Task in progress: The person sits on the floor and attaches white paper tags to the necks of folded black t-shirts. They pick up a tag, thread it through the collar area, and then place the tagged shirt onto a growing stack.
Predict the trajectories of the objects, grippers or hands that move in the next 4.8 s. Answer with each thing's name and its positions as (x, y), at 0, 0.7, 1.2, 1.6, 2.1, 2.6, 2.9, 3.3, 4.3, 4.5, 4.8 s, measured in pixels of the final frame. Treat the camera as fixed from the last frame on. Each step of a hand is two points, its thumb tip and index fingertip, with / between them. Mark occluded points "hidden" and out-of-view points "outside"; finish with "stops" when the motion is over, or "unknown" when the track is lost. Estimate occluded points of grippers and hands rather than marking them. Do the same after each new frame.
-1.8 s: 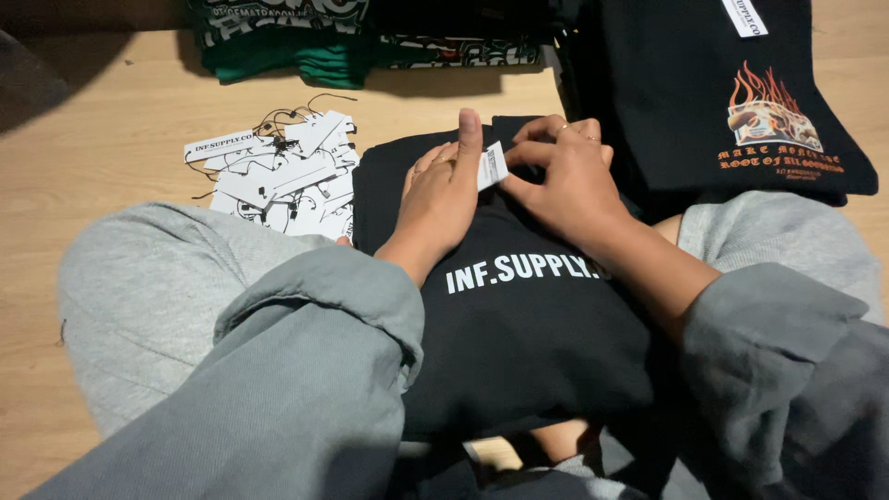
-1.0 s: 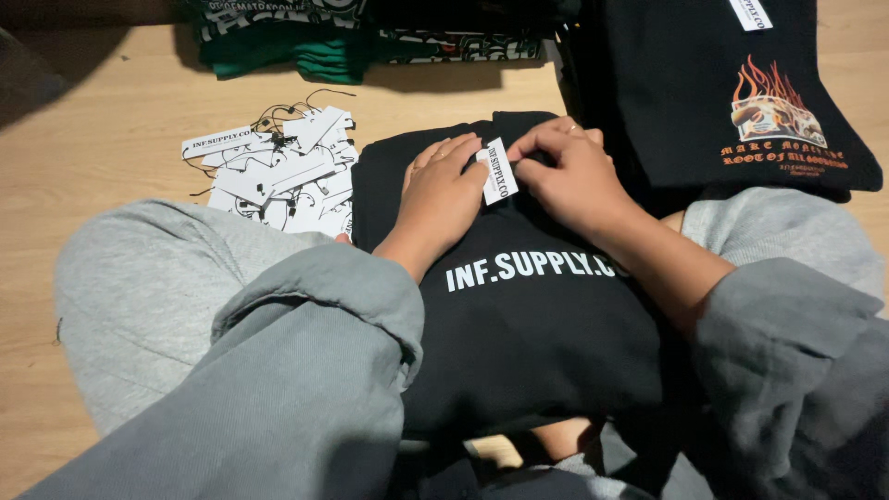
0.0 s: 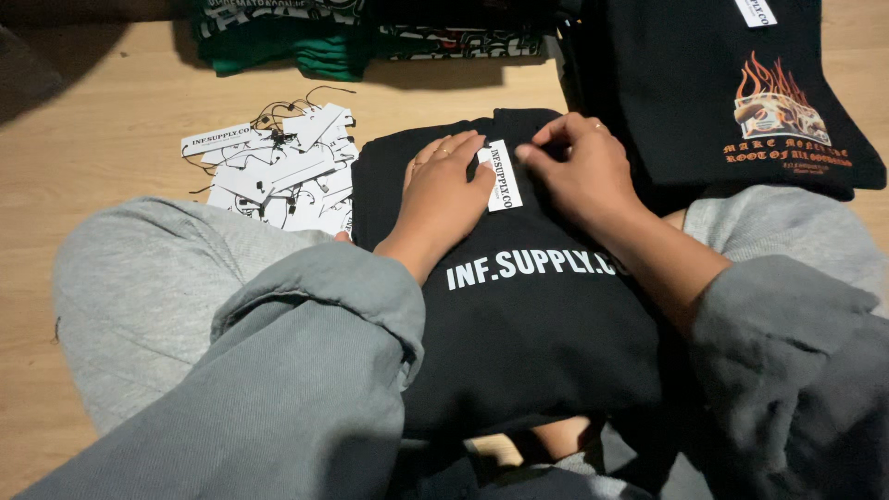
black t-shirt with white INF.SUPPLY.CO print: (518, 274) (518, 274) (516, 272) (517, 274) (517, 273) (519, 269) (521, 268) (519, 266) (523, 268) (522, 265) (545, 215)
white paper hang tag: (500, 175) (498, 170) (498, 170) (498, 170) (498, 170) (499, 172) (492, 181) (489, 180) (488, 168) (487, 166) (509, 110)
left hand: (486, 167)/(479, 144) (420, 153)/(407, 133) (404, 158)/(401, 135) (390, 177)/(375, 138) (399, 154)/(365, 131) (399, 164)/(391, 139) (402, 162)/(364, 158) (393, 156)/(364, 157) (393, 154)/(365, 180) (372, 126)/(371, 152) (376, 49)/(382, 79)
right hand: (526, 155)/(540, 143) (561, 145)/(558, 130) (562, 146)/(585, 120) (557, 155)/(547, 140) (570, 147)/(621, 117) (585, 150)/(584, 131) (598, 147)/(598, 127) (600, 145)/(601, 127) (575, 150)/(620, 168) (596, 145)/(614, 146) (629, 85)/(643, 107)

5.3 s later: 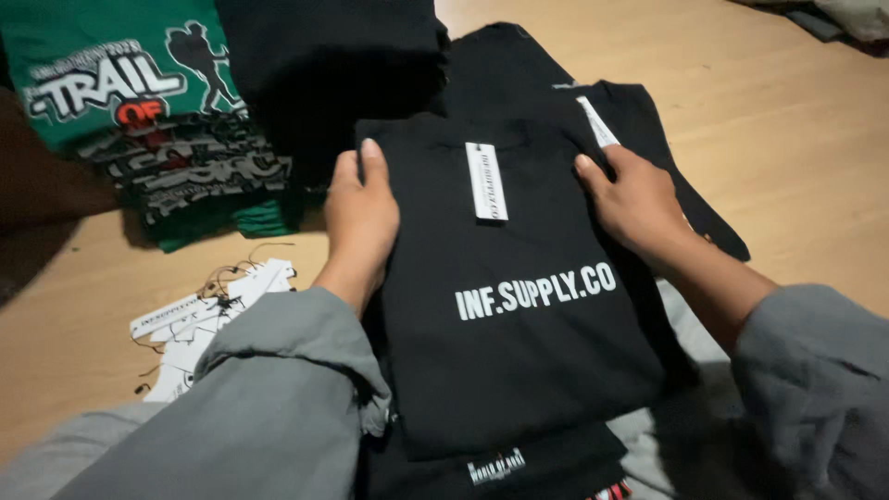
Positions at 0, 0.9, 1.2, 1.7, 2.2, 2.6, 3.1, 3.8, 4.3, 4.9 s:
black t-shirt with white INF.SUPPLY.CO print: (517, 283) (450, 313) (425, 284) (447, 205) (457, 193) (470, 200) (573, 228) stops
white paper hang tag: (486, 182) (394, 225) (359, 200) (377, 129) (377, 110) (515, 166) stops
left hand: (371, 142)/(370, 157) (355, 212)/(343, 204) (320, 196)/(298, 175) (335, 129)/(320, 122) (369, 165)/(337, 169) (366, 216)/(341, 204) (408, 326)/(399, 294) (403, 296)/(403, 294) (304, 333)/(284, 299) (296, 312)/(288, 313)
right hand: (577, 161)/(596, 181) (496, 270)/(528, 240) (478, 209)/(486, 196) (521, 128)/(522, 107) (538, 158)/(550, 138) (524, 161)/(538, 128) (430, 329)/(425, 301) (443, 308)/(422, 288) (437, 312)/(421, 295) (436, 312)/(422, 295)

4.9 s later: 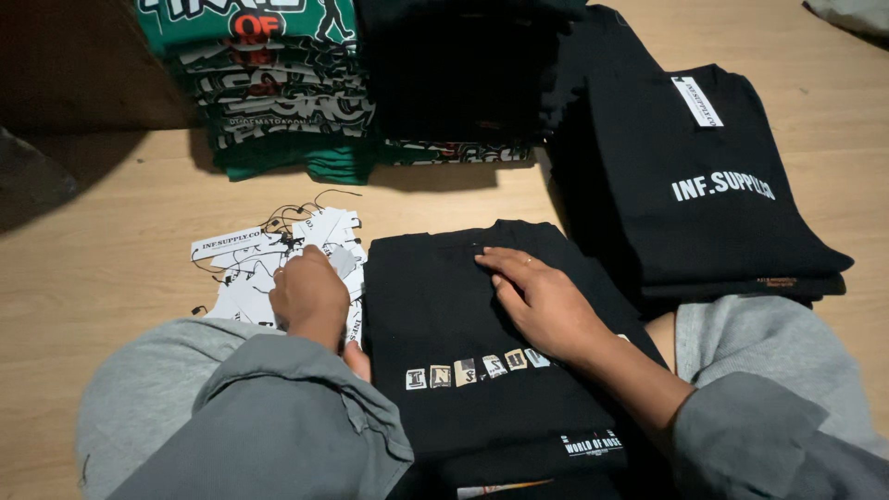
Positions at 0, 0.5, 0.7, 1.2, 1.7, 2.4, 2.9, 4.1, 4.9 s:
white paper hang tag: (328, 260) (347, 238) (398, 239) (445, 265) (449, 258) (392, 284) (395, 291) (385, 289) (389, 285)
left hand: (326, 273)/(317, 273) (343, 222)/(333, 226) (384, 232)/(396, 226) (436, 255)/(439, 255) (457, 264)/(423, 252) (405, 262)/(340, 239) (512, 290)/(513, 260) (495, 292)/(485, 253) (462, 255)/(465, 254)
right hand: (497, 278)/(478, 260) (498, 278)/(477, 259) (496, 279)/(477, 256) (478, 300)/(471, 279) (500, 287)/(499, 291) (511, 283)/(512, 296) (501, 287)/(497, 289) (499, 272)/(499, 285) (493, 279)/(490, 254)

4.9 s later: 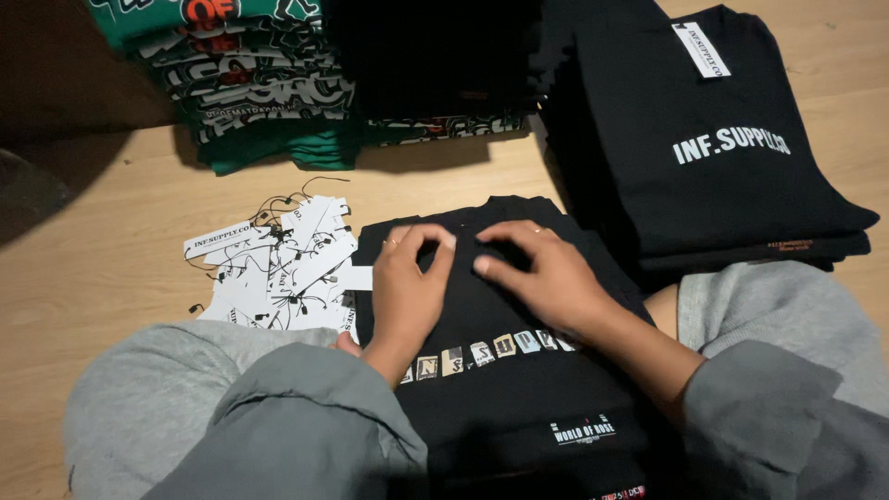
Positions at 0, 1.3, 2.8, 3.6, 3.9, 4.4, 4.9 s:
right hand: (480, 265)/(477, 239) (468, 224)/(470, 218) stops

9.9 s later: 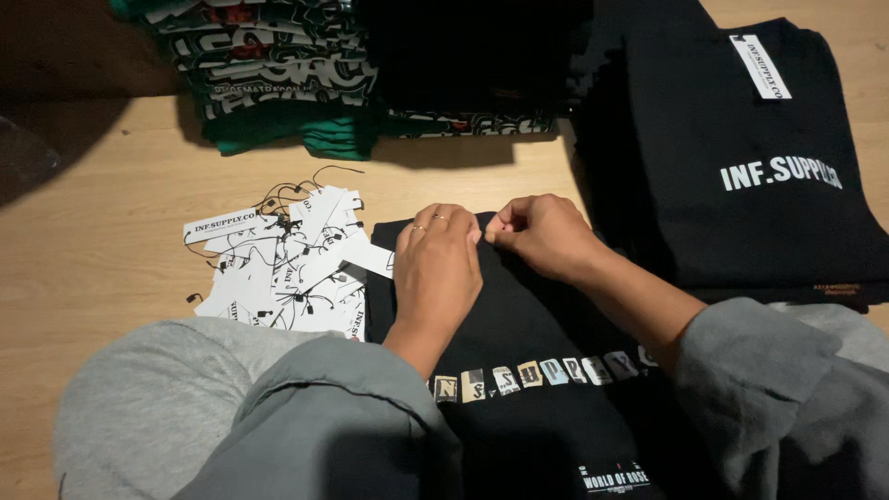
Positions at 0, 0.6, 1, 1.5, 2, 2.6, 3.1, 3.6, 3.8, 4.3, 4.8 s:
white paper hang tag: (374, 258) (374, 257) (373, 257) (375, 257) (373, 259) (373, 257) (374, 257) (375, 257) (375, 257) (425, 225) (451, 241)
left hand: (473, 235)/(470, 237) (477, 233)/(479, 237) (484, 236)/(487, 236) (486, 240)/(488, 240) (479, 238)/(477, 242) (481, 240)/(477, 240) (483, 240)/(481, 235) (483, 240)/(479, 239) (481, 240)/(479, 240) (482, 238)/(479, 235) (478, 247)/(459, 236)
right hand: (488, 238)/(495, 235) (490, 241)/(495, 234) (497, 239)/(498, 229) (502, 236)/(499, 225) (493, 238)/(497, 231) (495, 238)/(495, 231) (494, 236)/(499, 232) (497, 233)/(498, 231) (516, 221)/(512, 219) (608, 198)/(615, 195) (566, 226)/(561, 227)

